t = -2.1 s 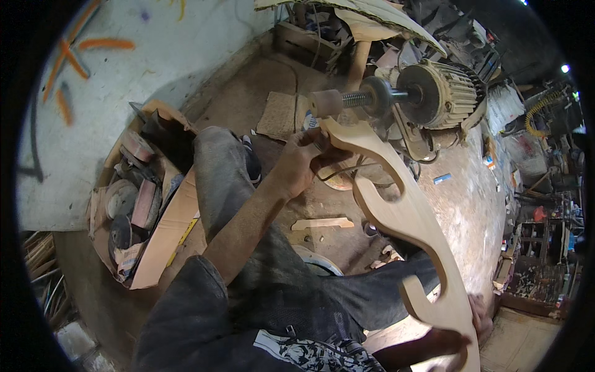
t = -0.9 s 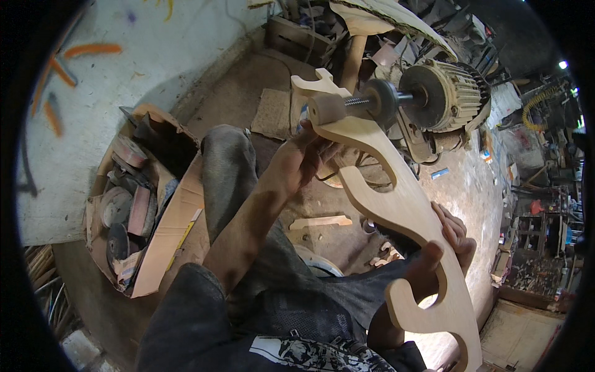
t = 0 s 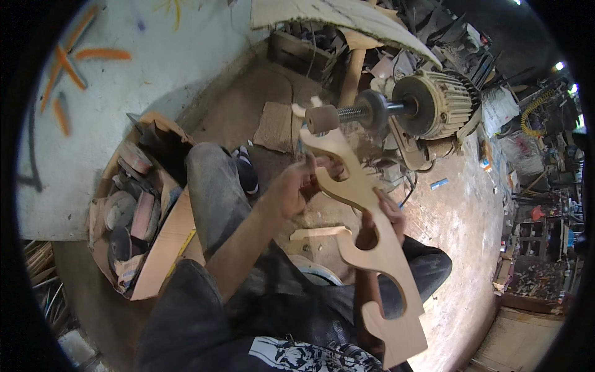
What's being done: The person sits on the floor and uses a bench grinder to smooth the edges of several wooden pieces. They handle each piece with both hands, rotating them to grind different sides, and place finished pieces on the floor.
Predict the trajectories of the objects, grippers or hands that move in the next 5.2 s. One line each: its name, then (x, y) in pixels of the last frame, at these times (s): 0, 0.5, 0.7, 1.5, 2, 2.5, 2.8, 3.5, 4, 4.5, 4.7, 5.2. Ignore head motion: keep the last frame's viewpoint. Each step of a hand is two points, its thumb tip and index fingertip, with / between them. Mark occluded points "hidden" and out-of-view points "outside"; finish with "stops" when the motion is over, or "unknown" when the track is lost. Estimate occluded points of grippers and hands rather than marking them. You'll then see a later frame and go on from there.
long wooden piece with hook-shaped cutouts: (361, 184) (358, 176) (356, 175) (373, 178) (369, 155) (362, 152) (370, 162) (363, 161) (366, 145) (344, 135) (347, 137) (358, 160)
left hand: (313, 150)/(332, 157) (302, 148)/(318, 143) (303, 151)/(323, 148) (316, 154)/(331, 153) (314, 139)/(328, 136) (298, 127)/(310, 123) (312, 139)/(325, 136) (301, 130)/(318, 133) (320, 150)/(333, 144) (299, 131)/(310, 123) (304, 136)/(315, 126) (327, 172)/(339, 167)
right hand: (369, 210)/(382, 204) (362, 233)/(387, 230) (366, 221)/(387, 214) (415, 293)/(435, 283) (425, 266)/(450, 255) (392, 230)/(421, 222) (406, 279)/(432, 271) (384, 195)/(403, 196) (389, 182)/(411, 183) (354, 160)/(372, 155) (357, 168)/(377, 168) (382, 215)/(400, 215)

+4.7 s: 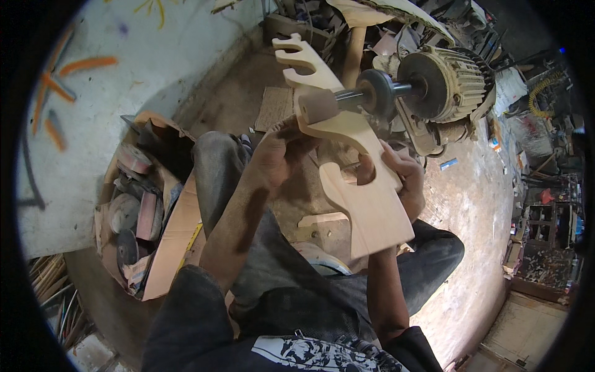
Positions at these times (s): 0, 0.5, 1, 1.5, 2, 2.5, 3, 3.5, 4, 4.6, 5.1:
long wooden piece with hook-shaped cutouts: (349, 124) (362, 149) (434, 249) (245, 226) (354, 288) (409, 286) (390, 263) (369, 260) (377, 264) (380, 281) (399, 277)
left hand: (301, 124)/(313, 112) (328, 165)/(342, 157) (400, 265)/(428, 229) (256, 257)/(236, 214) (229, 219)/(228, 195) (276, 153)/(300, 141) (273, 148)/(307, 137) (277, 146)/(317, 133) (250, 123)/(291, 111) (268, 124)/(304, 119) (293, 132)/(317, 120)
right hand: (362, 159)/(383, 158) (390, 209)/(411, 208) (430, 256)/(452, 224) (332, 272)/(331, 265) (371, 322)/(415, 270) (425, 349)/(476, 296) (445, 333)/(480, 284) (462, 329)/(485, 321) (404, 345)/(487, 289) (428, 370)/(485, 322) (471, 328)/(498, 303)

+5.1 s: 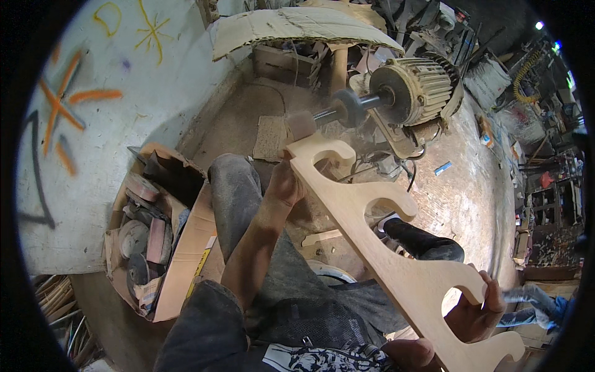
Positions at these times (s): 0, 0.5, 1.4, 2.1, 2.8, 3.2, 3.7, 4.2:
long wooden piece with hook-shaped cutouts: (390, 265) (399, 243) (413, 208) (426, 263) (465, 328) (392, 295) hidden hidden
short wooden strip with flared ends: (324, 236) (324, 236) (324, 236) (324, 236) (324, 236) (324, 236) (324, 236) (342, 233)
left hand: (285, 151)/(305, 140) (282, 140)/(303, 131) (286, 128)/(293, 122) (319, 178)/(340, 168) (361, 288)/(369, 270) (316, 257)/(321, 242) (258, 259)/(259, 250) (239, 267)/(230, 261)
right hand: (472, 306)/(498, 279) (417, 301)/(488, 245) (389, 221)/(458, 182) (499, 315)/(515, 283) (468, 330)/(458, 326) (386, 307)/(391, 310) (393, 224)/(392, 225) (337, 231)/(340, 225)

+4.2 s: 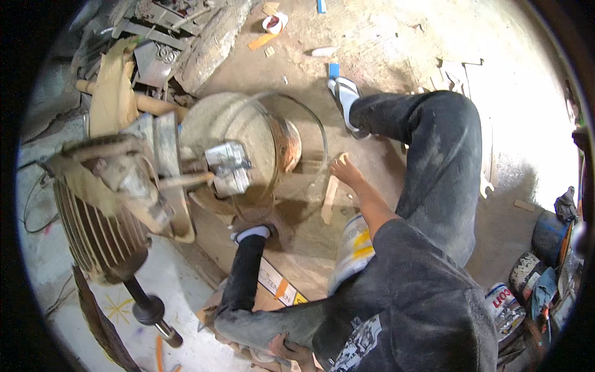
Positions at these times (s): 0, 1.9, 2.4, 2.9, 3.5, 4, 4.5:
short wooden strip with flared ends: (332, 189) (261, 359) outside (204, 334) (196, 325) (227, 357) (258, 347)
left hand: (288, 341)/(285, 336) (202, 324)/(217, 310) (183, 321)/(188, 300) (168, 293)/(176, 289) (159, 293)/(167, 287) (175, 309)/(181, 300) (203, 313)/(213, 303)
right hand: (335, 172)/(331, 165) (376, 358)/(372, 333) outside outside/(227, 371) (219, 368)/(224, 358) outside (351, 364)/(343, 344)

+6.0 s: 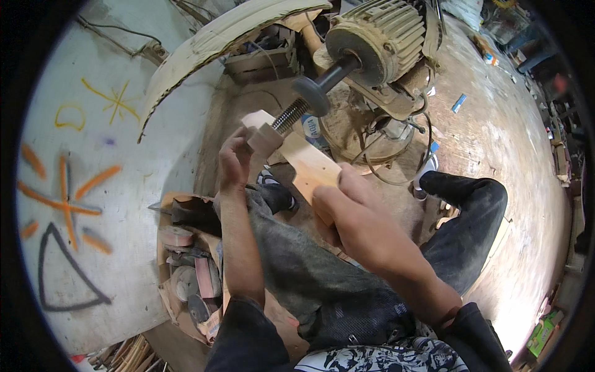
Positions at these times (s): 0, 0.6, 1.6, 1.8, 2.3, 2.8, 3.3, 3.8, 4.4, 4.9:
short wooden strip with flared ends: (299, 153) (326, 178) (430, 231) (385, 264) (342, 240) (347, 243) (336, 230) (317, 203) (367, 219) (349, 207)
left hand: (239, 138)/(250, 122) (244, 147)/(257, 135) (395, 300)/(400, 274) (368, 262)/(371, 237) (265, 184)/(277, 182) (270, 179)/(287, 182) (250, 163)/(269, 165) (243, 146)/(261, 142) (289, 169)/(304, 178) (278, 158)/(283, 147)
right hand: (324, 194)/(324, 202) (372, 245)/(362, 236) (430, 254)/(416, 241) (392, 283)/(376, 268) (431, 294)/(415, 285) (440, 299)/(423, 317) (428, 289)/(412, 304) (393, 251)/(386, 278) (448, 270)/(412, 248) (429, 254)/(397, 229)

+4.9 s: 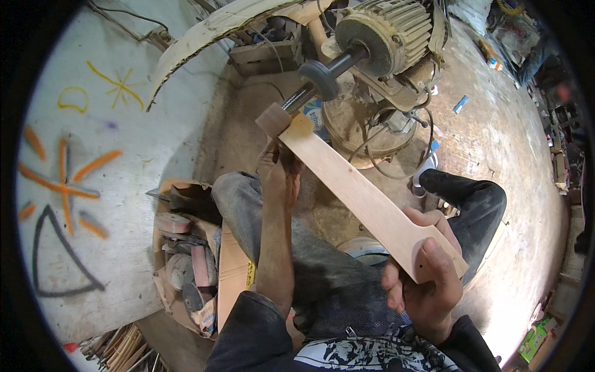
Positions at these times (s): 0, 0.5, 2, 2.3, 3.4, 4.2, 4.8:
short wooden strip with flared ends: (353, 191) (317, 159) (377, 194) (353, 184) (301, 156) (337, 188) (285, 143)
left hand: (283, 142)/(288, 132) (266, 122)/(269, 115) (283, 147)/(302, 147) (247, 142)/(273, 128) (243, 123)/(253, 122) (239, 140)/(255, 135) (239, 120)/(248, 117)
right hand: (435, 234)/(402, 212) (361, 167)/(342, 160) (452, 279)/(431, 263) (413, 250)/(397, 240) (342, 195)/(335, 198) (412, 259)/(393, 249) (293, 159)/(295, 167)

